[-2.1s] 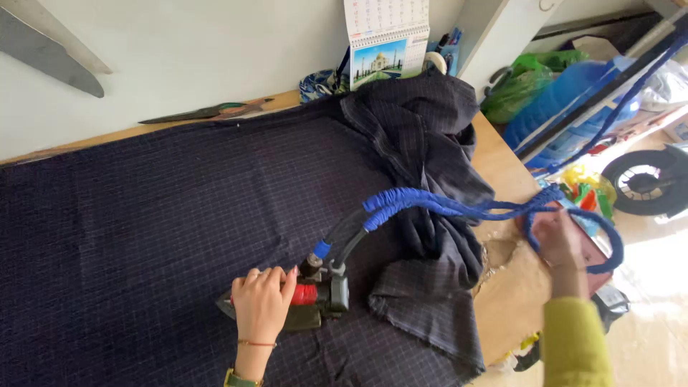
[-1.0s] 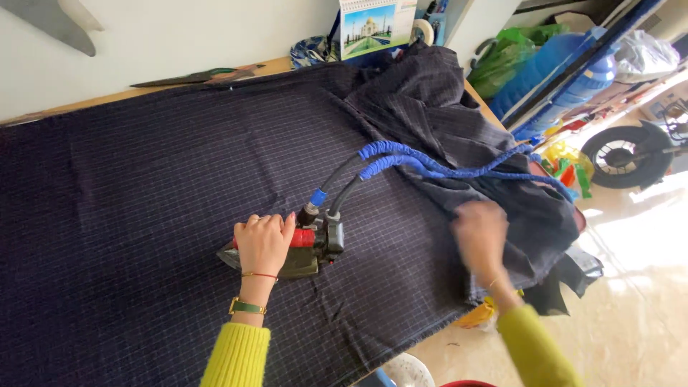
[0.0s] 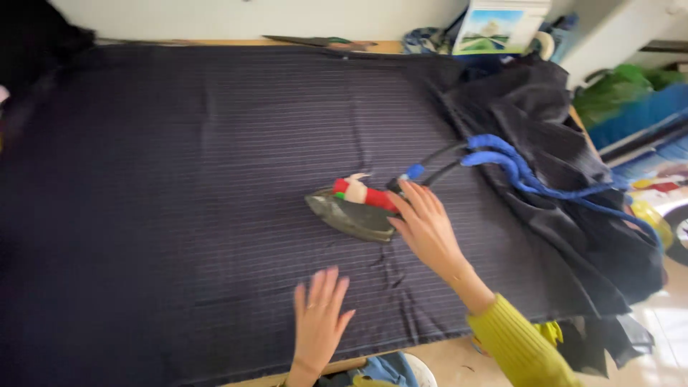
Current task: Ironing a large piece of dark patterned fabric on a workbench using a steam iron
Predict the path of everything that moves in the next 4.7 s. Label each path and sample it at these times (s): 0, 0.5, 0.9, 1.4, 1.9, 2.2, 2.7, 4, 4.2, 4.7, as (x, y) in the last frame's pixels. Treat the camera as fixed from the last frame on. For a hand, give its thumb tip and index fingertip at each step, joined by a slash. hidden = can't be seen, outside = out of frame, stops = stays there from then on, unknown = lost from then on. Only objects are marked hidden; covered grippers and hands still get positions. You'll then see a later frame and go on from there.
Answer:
steam iron with red handle: (360, 211) (363, 215) (387, 279) (426, 259) (396, 201) (396, 175) (402, 228) (403, 252) (403, 257) (422, 309)
left hand: (352, 310)/(345, 281) (280, 336)/(261, 309) (322, 334)/(318, 321) (371, 361)/(372, 353) (408, 330)/(409, 293) (412, 353)/(427, 330) outside/(418, 369) (336, 381)/(347, 348) (344, 364)/(339, 354) (351, 353)/(347, 347)
right hand: (392, 219)/(393, 194) (334, 206)/(353, 190) (364, 276)/(373, 247) (403, 252)/(413, 222) (371, 192)/(383, 169) (369, 165)/(382, 150) (376, 229)/(382, 205) (391, 244)/(408, 237) (390, 252)/(409, 245) (408, 316)/(429, 301)

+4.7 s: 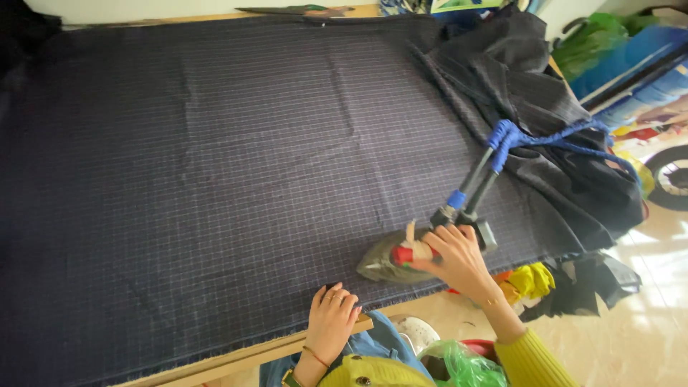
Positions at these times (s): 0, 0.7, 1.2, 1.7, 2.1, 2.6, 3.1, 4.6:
steam iron with red handle: (421, 256) (410, 215) (421, 251) (400, 193) (374, 180) (376, 177) (376, 171) (382, 158)
left hand: (358, 308)/(354, 304) (369, 311)/(364, 306) (374, 308)/(368, 307) (417, 316)/(420, 272) (409, 328)/(425, 288) (419, 323)/(429, 302) (325, 261)/(299, 241) (74, 264)/(43, 249)
right hand: (409, 265)/(427, 249) (390, 211)/(416, 210) (403, 256)/(433, 242) (381, 191)/(409, 182) (351, 173)/(378, 163) (348, 164)/(378, 157) (354, 163)/(379, 148) (374, 144)/(391, 136)

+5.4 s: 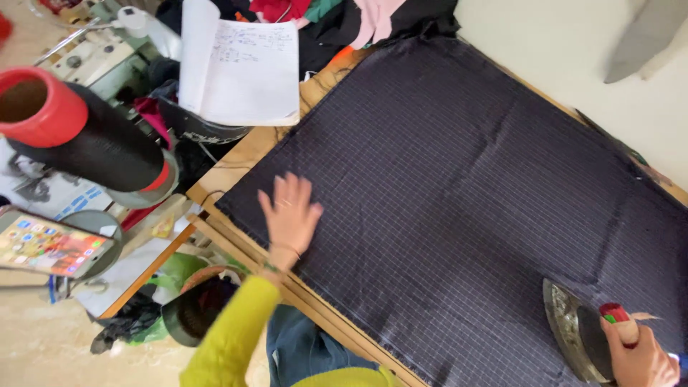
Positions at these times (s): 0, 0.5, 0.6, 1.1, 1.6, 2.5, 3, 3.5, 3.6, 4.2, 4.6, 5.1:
steam iron with red handle: (602, 335) (602, 328) (601, 329) (605, 331) (604, 334) (604, 344) (605, 346) (603, 345) (603, 343) (606, 340) (604, 344) (602, 349)
dark checked fabric: (478, 215) (478, 215) (478, 215) (476, 225) (475, 226) (481, 232) (472, 228) (474, 236) stops
left hand: (316, 205)/(302, 180) (260, 205)/(246, 189) (249, 200)/(233, 192) (237, 190)/(236, 192) (225, 194)/(227, 193) (239, 165)/(241, 160) (221, 191)/(223, 189) (333, 248)/(332, 229) (393, 306)/(401, 276) (321, 206)/(313, 187) (289, 187)/(276, 167) (390, 337)/(396, 329)
right hand: (603, 318)/(634, 336) (602, 313)/(629, 335) (603, 317)/(631, 334) (604, 315)/(634, 334) (604, 319)/(634, 337) (601, 321)/(632, 342) (601, 321)/(633, 345) (599, 321)/(631, 339) (599, 321)/(631, 339) (603, 322)/(634, 340) (602, 324)/(632, 340) (600, 325)/(619, 337)

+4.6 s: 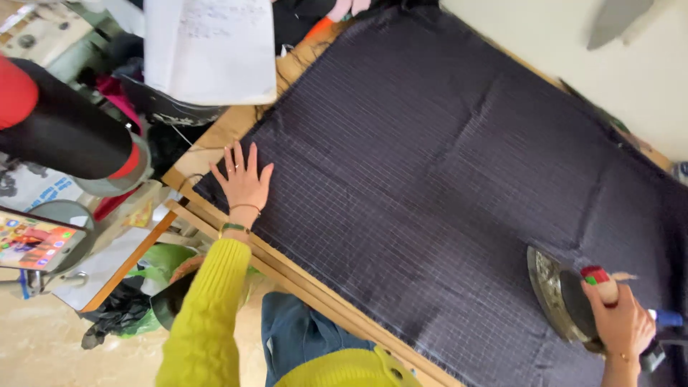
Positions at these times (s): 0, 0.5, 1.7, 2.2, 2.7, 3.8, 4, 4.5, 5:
steam iron with red handle: (587, 305) (585, 310) (525, 347) (515, 346) (514, 339) (507, 345) (493, 344) stops
blue-wrapped steam hose: (670, 320) (670, 320) (670, 320) (670, 320) (670, 320) outside outside outside (634, 278)
left hand: (273, 167)/(258, 147) (381, 311)/(387, 302) (419, 275)/(426, 251) (417, 304)/(431, 269) (403, 356)/(425, 338) (509, 358)/(479, 324) (480, 327)/(467, 323) (499, 353)/(476, 319) (488, 359)/(477, 323)
right hand: (584, 287)/(613, 301) (582, 288)/(600, 298) (505, 344)/(533, 329) (488, 343)/(510, 323) (486, 328)/(507, 322) outside outside outside outside

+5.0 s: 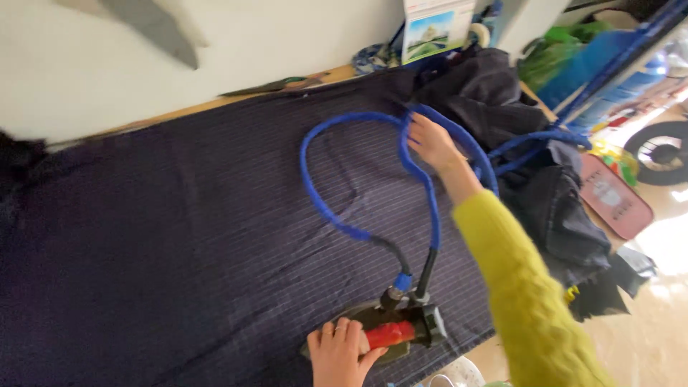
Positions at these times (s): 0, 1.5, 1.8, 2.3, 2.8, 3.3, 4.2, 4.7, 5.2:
left hand: (385, 352)/(354, 336) (70, 360)/(32, 355) (137, 295)/(113, 275) (69, 209)/(48, 196) (129, 260)/(108, 241) outside outside (269, 350)/(248, 333) (288, 218)/(278, 200)
right hand: (413, 118)/(412, 114) (218, 250)/(203, 228) (184, 219)/(175, 199) (164, 166)/(162, 151) (153, 256)/(137, 235) (178, 204)/(165, 191) (397, 308)/(382, 286) (408, 258)/(393, 242) (342, 187)/(336, 171)

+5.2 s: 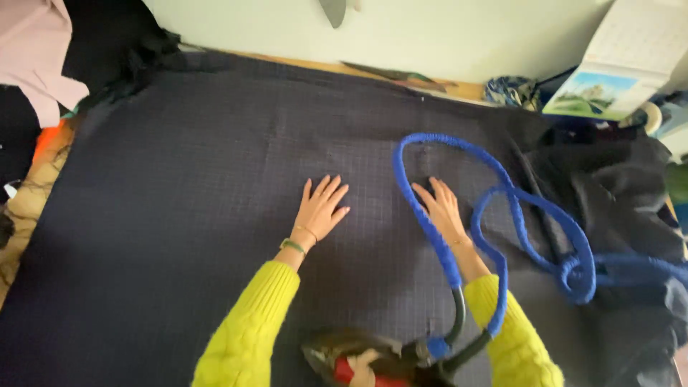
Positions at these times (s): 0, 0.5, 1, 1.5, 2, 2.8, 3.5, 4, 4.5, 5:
steam iron with red handle: (371, 363) (371, 363) (371, 363) (371, 363) (371, 363) (387, 379) (386, 379) (380, 385) (380, 369) (295, 353)
dark checked fabric: (333, 231) (333, 231) (333, 231) (333, 231) (333, 231) (255, 269) (259, 270) (274, 267) stops
left hand: (350, 209)/(348, 187) (368, 164)/(373, 152) (311, 159)/(302, 138) (153, 363)/(124, 343) (77, 376)/(27, 383) outside outside (103, 358)/(77, 341) (40, 375)/(9, 360) (38, 374)/(7, 361)
right hand: (414, 205)/(416, 187) (419, 159)/(423, 143) (444, 215)/(449, 194) (569, 321)/(585, 309) (447, 341)/(453, 312) (376, 352)/(372, 334) (371, 353)/(368, 336) (363, 363)/(360, 345) (355, 386)/(380, 367) (249, 362)/(289, 348)

